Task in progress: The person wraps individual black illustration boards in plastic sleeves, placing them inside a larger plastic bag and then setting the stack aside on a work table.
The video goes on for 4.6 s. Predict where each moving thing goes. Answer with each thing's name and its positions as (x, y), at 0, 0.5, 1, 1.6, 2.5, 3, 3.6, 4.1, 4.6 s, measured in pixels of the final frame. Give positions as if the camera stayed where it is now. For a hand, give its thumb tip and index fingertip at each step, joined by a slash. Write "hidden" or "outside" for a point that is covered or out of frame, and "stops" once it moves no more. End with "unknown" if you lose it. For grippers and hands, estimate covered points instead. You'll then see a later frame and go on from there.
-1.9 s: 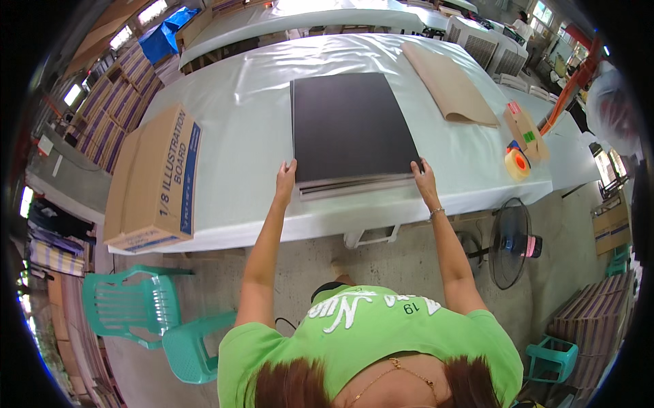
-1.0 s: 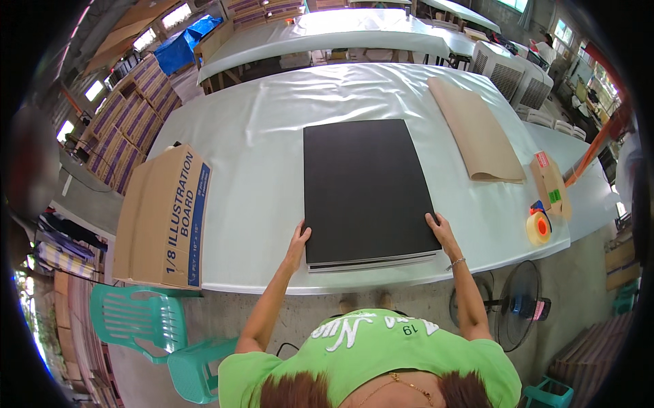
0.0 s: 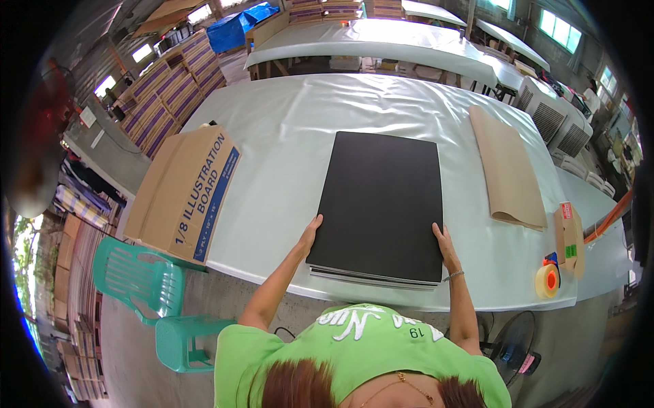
left hand: (322, 214)/(330, 216) (326, 223)/(315, 209) (326, 239)/(319, 225) (324, 238)/(319, 227) (284, 394)/(277, 393) outside outside outside outside
right hand: (435, 223)/(434, 221) (415, 238)/(423, 215) (558, 365)/outside (570, 328)/(576, 382) (269, 385)/(274, 389) (309, 404)/(307, 399) (284, 405)/(285, 400) outside outside

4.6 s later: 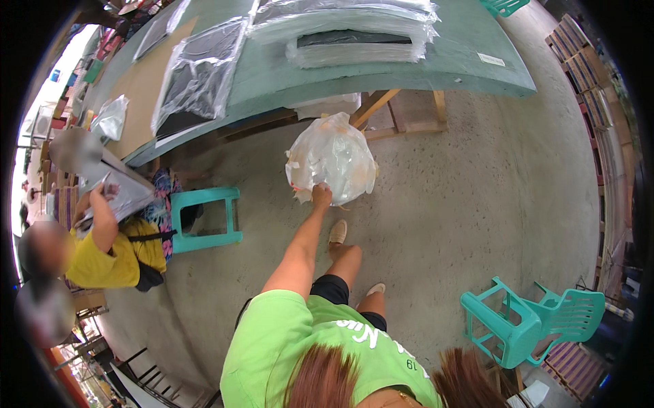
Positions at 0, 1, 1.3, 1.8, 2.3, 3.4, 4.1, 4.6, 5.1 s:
bundle of clear plastic sleeves: (332, 158) (329, 160) (320, 150) (393, 264) outside outside outside stops
left hand: (329, 187)/(324, 183) (306, 165)/(303, 163) (298, 146)/(295, 150) (376, 289)/(376, 270) outside outside outside outside outside
right hand: (396, 346)/(394, 346) (383, 318)/(382, 315) (383, 249)/(382, 244) (446, 281)/(413, 253) outside outside outside outside outside

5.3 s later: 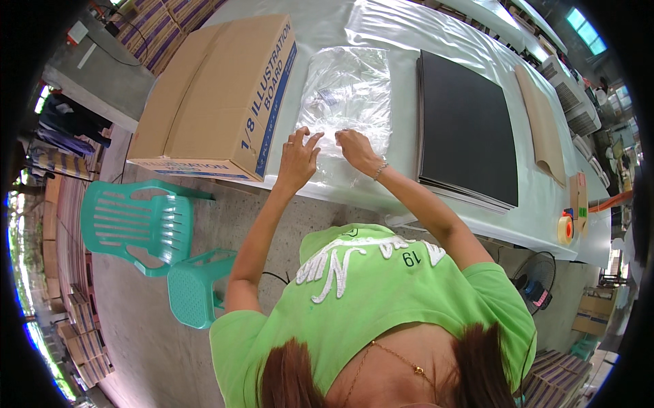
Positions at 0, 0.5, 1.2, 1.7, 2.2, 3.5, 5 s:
single clear plastic sleeve: hidden hidden (358, 118) (425, 68) (475, 112) (479, 190) (514, 206)
left hand: (314, 150)/(320, 133) (316, 130)/(324, 105) (345, 136)/(340, 111) (332, 125)/(332, 116) (300, 115)/(300, 110) (471, 141)/(461, 144) (519, 183)/(503, 167)
right hand: (344, 143)/(342, 144) (341, 134)/(339, 132) (364, 102)/(366, 107) (506, 49)/(499, 41) (597, 99)/(593, 93) (540, 164)/(536, 166) (535, 163)/(533, 162)

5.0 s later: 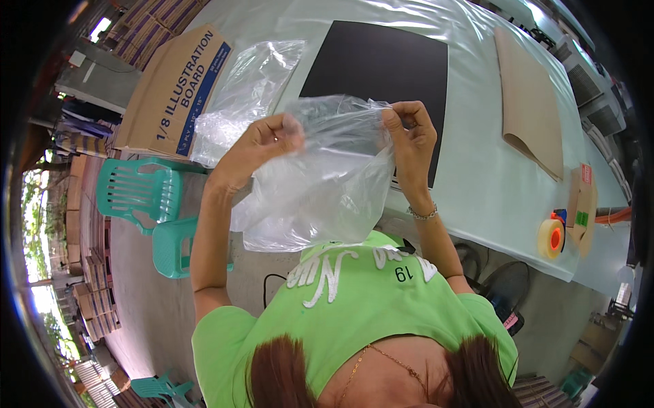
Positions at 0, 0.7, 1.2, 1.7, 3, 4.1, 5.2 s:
single clear plastic sleeve: (322, 173) (372, 149) (380, 144) (415, 158) (391, 213) (330, 206) (349, 188)
left hand: (301, 140)/(306, 124) (319, 139)/(323, 132) (259, 116)/(277, 122) (300, 124)/(313, 116) (333, 145)/(332, 146) (339, 183)/(337, 173) (364, 158)/(361, 161)
right hand: (385, 112)/(388, 111) (447, 129)/(447, 131) (514, 164)/(514, 167) (517, 208)/(515, 211) (501, 243)/(499, 242) (382, 196)/(390, 184) (411, 192)/(418, 185)

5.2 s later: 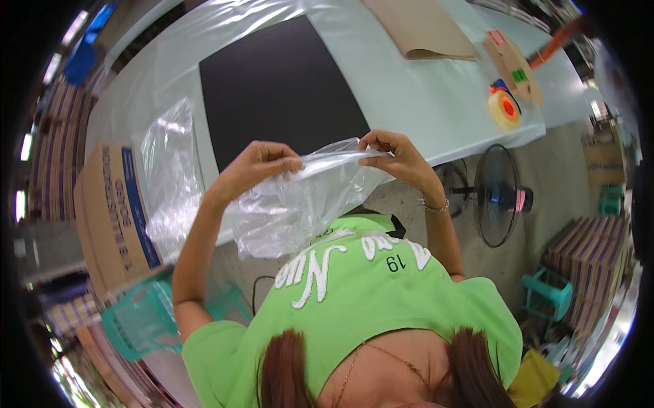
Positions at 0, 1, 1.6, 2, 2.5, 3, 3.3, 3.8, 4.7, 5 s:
single clear plastic sleeve: (307, 199) (340, 201) (354, 159) (300, 174) (255, 196) (230, 195) (259, 174) (196, 177) (313, 102) (203, 120)
folded brown paper: (421, 22) (415, 5) outside stops
left hand: (300, 165)/(300, 169) (365, 154)/(360, 159) (355, 117)/(352, 122) (320, 133)/(314, 137) (223, 155)/(226, 160) (249, 166)/(249, 152) (195, 132)/(206, 124) (180, 148)/(191, 137) (256, 185)/(270, 180) (173, 171)/(182, 155)
right hand: (360, 162)/(362, 152) (396, 27)/(402, 34) (380, 52)/(364, 48) (331, 137)/(322, 124) (300, 131)/(298, 132) (260, 123)/(263, 123) (319, 114)/(298, 122) (313, 110)/(291, 110) (310, 110)/(308, 112) (306, 107)/(305, 108)

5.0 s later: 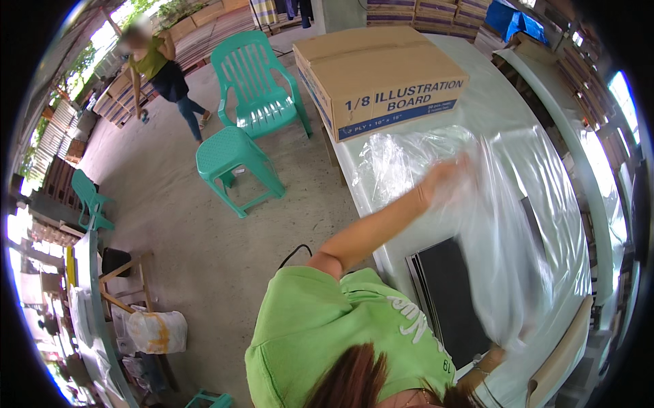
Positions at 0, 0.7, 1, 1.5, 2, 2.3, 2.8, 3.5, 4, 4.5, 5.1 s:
black illustration board with white back: (470, 286) (470, 286) (470, 286) (470, 286) (470, 286) (470, 286) (484, 285) (502, 279) (555, 250) (538, 260) (554, 259)
single clear plastic sleeve: (501, 245) (494, 325) (507, 300) (444, 311) (431, 320) (432, 317) (438, 323) (474, 317) (572, 320) (603, 297) hidden
left hand: (479, 232)/(487, 237) (411, 239)/(422, 261) (443, 153)/(460, 168) (423, 218)/(430, 216) (392, 255)/(430, 246) (394, 257)/(426, 244) (392, 253)/(423, 244) (446, 223)/(462, 228) (559, 147)/(573, 146) (585, 57)/(588, 59) (606, 107)/(615, 133)
right hand: (488, 325)/(484, 315) (530, 401)/(552, 370) (512, 400)/(523, 368) (446, 386)/(465, 378) (430, 382)/(457, 371) (434, 377)/(457, 371) (446, 387)/(466, 377) (492, 394)/(508, 389) unknown

